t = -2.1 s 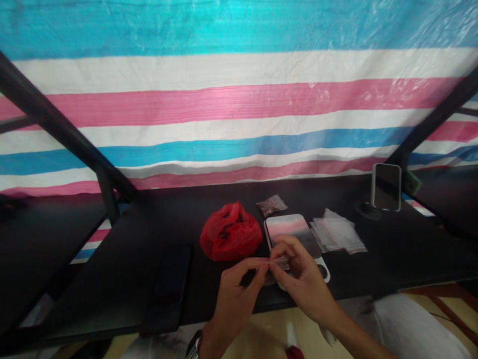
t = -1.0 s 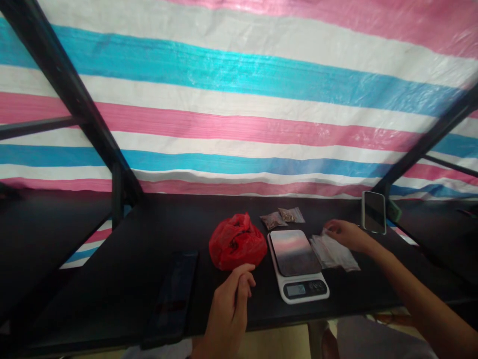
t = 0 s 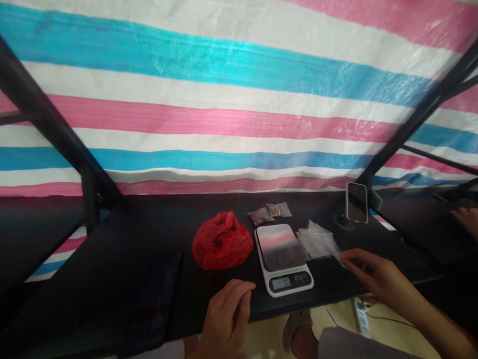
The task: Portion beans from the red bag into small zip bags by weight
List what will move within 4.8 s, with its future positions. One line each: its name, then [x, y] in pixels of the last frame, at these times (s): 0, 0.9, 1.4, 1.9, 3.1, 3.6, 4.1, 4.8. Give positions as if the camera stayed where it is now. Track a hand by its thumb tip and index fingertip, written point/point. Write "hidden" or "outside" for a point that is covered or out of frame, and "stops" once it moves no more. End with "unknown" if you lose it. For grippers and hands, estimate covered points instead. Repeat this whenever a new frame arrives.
small clear zip bag: [344, 262] [219, 277] [199, 253] [201, 252] [206, 263] [212, 258] [211, 257] [196, 260]
red plastic bag of beans: [222, 242] [214, 239] [219, 245] [223, 249] [213, 250] stops
left hand: [249, 295]/[256, 286] [233, 274]/[228, 260] [209, 244]/[210, 245] [212, 245]/[211, 245] [220, 260]/[216, 253] [227, 252]/[221, 244] [224, 252]/[216, 242] [208, 252]/[201, 251]
right hand: [338, 263]/[336, 265] [230, 240]/[223, 241] [248, 265]/[240, 267] [228, 239]/[222, 237] [227, 239]/[225, 239] [222, 247]/[218, 242] [222, 247]/[213, 236] [225, 230]/[222, 222]

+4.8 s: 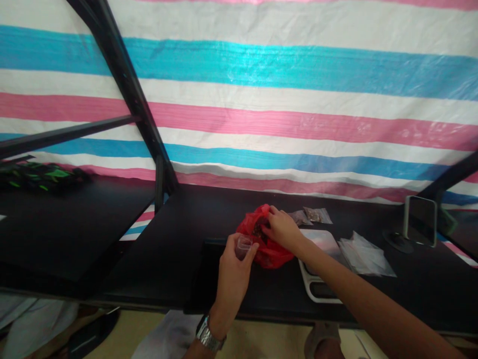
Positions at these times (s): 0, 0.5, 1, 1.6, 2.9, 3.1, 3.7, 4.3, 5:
small clear scoop cup: [264, 227] [267, 229] [262, 230] [252, 232] [263, 224] [261, 225] [262, 229] [262, 233] [267, 231]
left hand: [256, 241]/[247, 239] [258, 241]/[250, 240] [263, 244]/[254, 237] [257, 241]/[249, 234] [256, 241]/[248, 237] [256, 241]/[248, 237] [256, 241]/[249, 237] [247, 233]/[239, 234] [255, 241]/[246, 234]
right hand: [264, 224]/[261, 217] [265, 236]/[260, 236] [267, 228]/[264, 229] [258, 239]/[252, 229] [264, 225]/[261, 221] [262, 227]/[260, 223] [263, 234]/[261, 233] [260, 241]/[258, 239] [271, 227]/[268, 230]

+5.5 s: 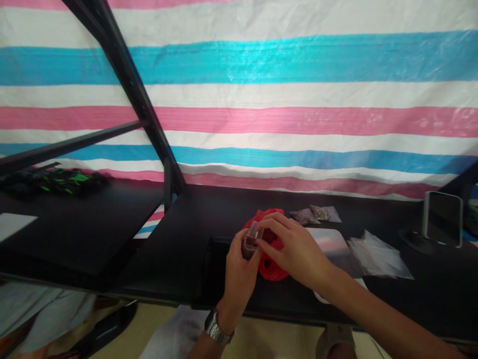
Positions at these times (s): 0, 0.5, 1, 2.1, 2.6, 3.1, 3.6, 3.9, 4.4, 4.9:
small clear zip bag: [249, 246] [249, 244] [302, 311] [300, 274] [310, 268] [329, 258] [329, 249] stops
small clear scoop cup: [254, 233] [266, 226] [280, 250] [267, 232] stops
left hand: [260, 240]/[252, 231] [257, 240]/[251, 229] [313, 324]/[302, 289] [301, 278]/[297, 261] [307, 272]/[311, 251] [293, 261]/[299, 248] [279, 254]/[285, 250] [284, 262]/[291, 254] [305, 282]/[316, 276] [311, 290]/[330, 289]
right hand: [260, 240]/[254, 231] [270, 233]/[266, 227] [286, 256]/[277, 255] [306, 264]/[310, 266] [325, 258]/[328, 265] [345, 246]/[342, 242] [353, 237]/[348, 232] [379, 253]/[371, 251] [388, 259]/[375, 257] [337, 230]/[333, 229]

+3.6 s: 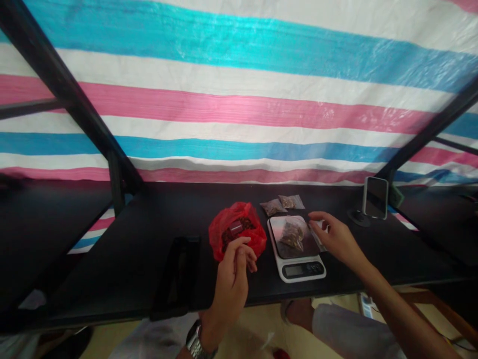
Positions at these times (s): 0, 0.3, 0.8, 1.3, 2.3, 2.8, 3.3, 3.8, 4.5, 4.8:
small clear zip bag: [292, 235] [292, 235] [292, 235] [293, 234] [245, 251] [245, 257] [246, 254] [248, 251] [248, 253] [248, 255]
left hand: [243, 247]/[250, 242] [248, 255]/[255, 246] [269, 270]/[279, 263] [274, 277]/[289, 272] [236, 240]/[259, 250] [235, 240]/[260, 252] [235, 248]/[259, 252] [238, 248]/[263, 255] [235, 243]/[264, 252] unknown
right hand: [311, 222]/[308, 218] [331, 233]/[326, 232] [336, 237]/[328, 237] [299, 217]/[296, 217] [235, 227]/[239, 240] [232, 236]/[232, 249] [238, 228]/[225, 234] [242, 232]/[227, 226] [239, 230]/[228, 218] [239, 233]/[228, 224]

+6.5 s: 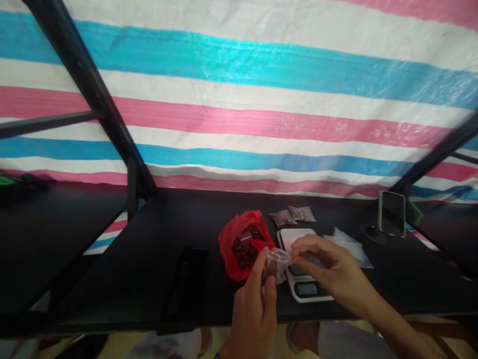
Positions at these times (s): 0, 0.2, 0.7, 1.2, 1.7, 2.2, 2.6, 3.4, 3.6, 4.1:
small clear zip bag: [277, 265] [305, 259] [311, 253] [311, 253] [311, 253] [310, 253] [289, 294] [259, 294] [260, 292] [263, 286]
small clear scoop cup: [246, 238] [246, 238] [246, 238] [246, 238] [246, 238] [246, 238] [246, 238] [245, 238] [252, 238] [252, 246]
left hand: [275, 273]/[267, 252] [277, 273]/[275, 259] [296, 293]/[306, 287] [311, 313]/[318, 307] [308, 309]/[316, 307] [300, 290]/[307, 283] [310, 306]/[308, 302] [283, 299]/[274, 296] [284, 299]/[274, 296] [284, 293]/[274, 287]
right hand: [294, 255]/[295, 254] [317, 245]/[318, 242] [348, 236]/[341, 232] [400, 275]/[393, 274] [373, 263]/[365, 262] [311, 236]/[308, 241] [296, 283]/[295, 298] [242, 240]/[245, 234] [249, 241]/[248, 238] [255, 245]/[251, 245]

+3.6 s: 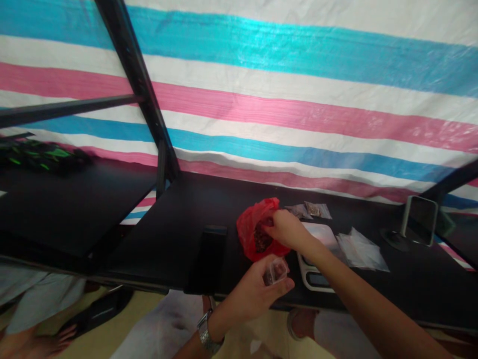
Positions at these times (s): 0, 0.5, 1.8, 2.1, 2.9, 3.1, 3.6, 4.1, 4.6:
small clear zip bag: [275, 272] [278, 267] [270, 265] [264, 266] [266, 256] [265, 260] [260, 260] [261, 255] [261, 251]
small clear scoop cup: [267, 225] [267, 233] [268, 225] [260, 240] [273, 237] [268, 230] [266, 234] stops
left hand: [299, 281]/[287, 278] [297, 277]/[287, 271] [291, 272]/[279, 268] [283, 273]/[273, 269] [285, 256]/[277, 252] [284, 264]/[274, 262] [280, 267]/[270, 264] [279, 257]/[271, 253] [281, 251]/[271, 248]
right hand: [263, 228]/[262, 226] [270, 232]/[266, 231] [271, 229]/[264, 228] [264, 237]/[260, 238] [280, 245]/[273, 237] [271, 233]/[263, 231] [266, 233]/[263, 234] [276, 236]/[272, 233] [274, 241]/[267, 232]

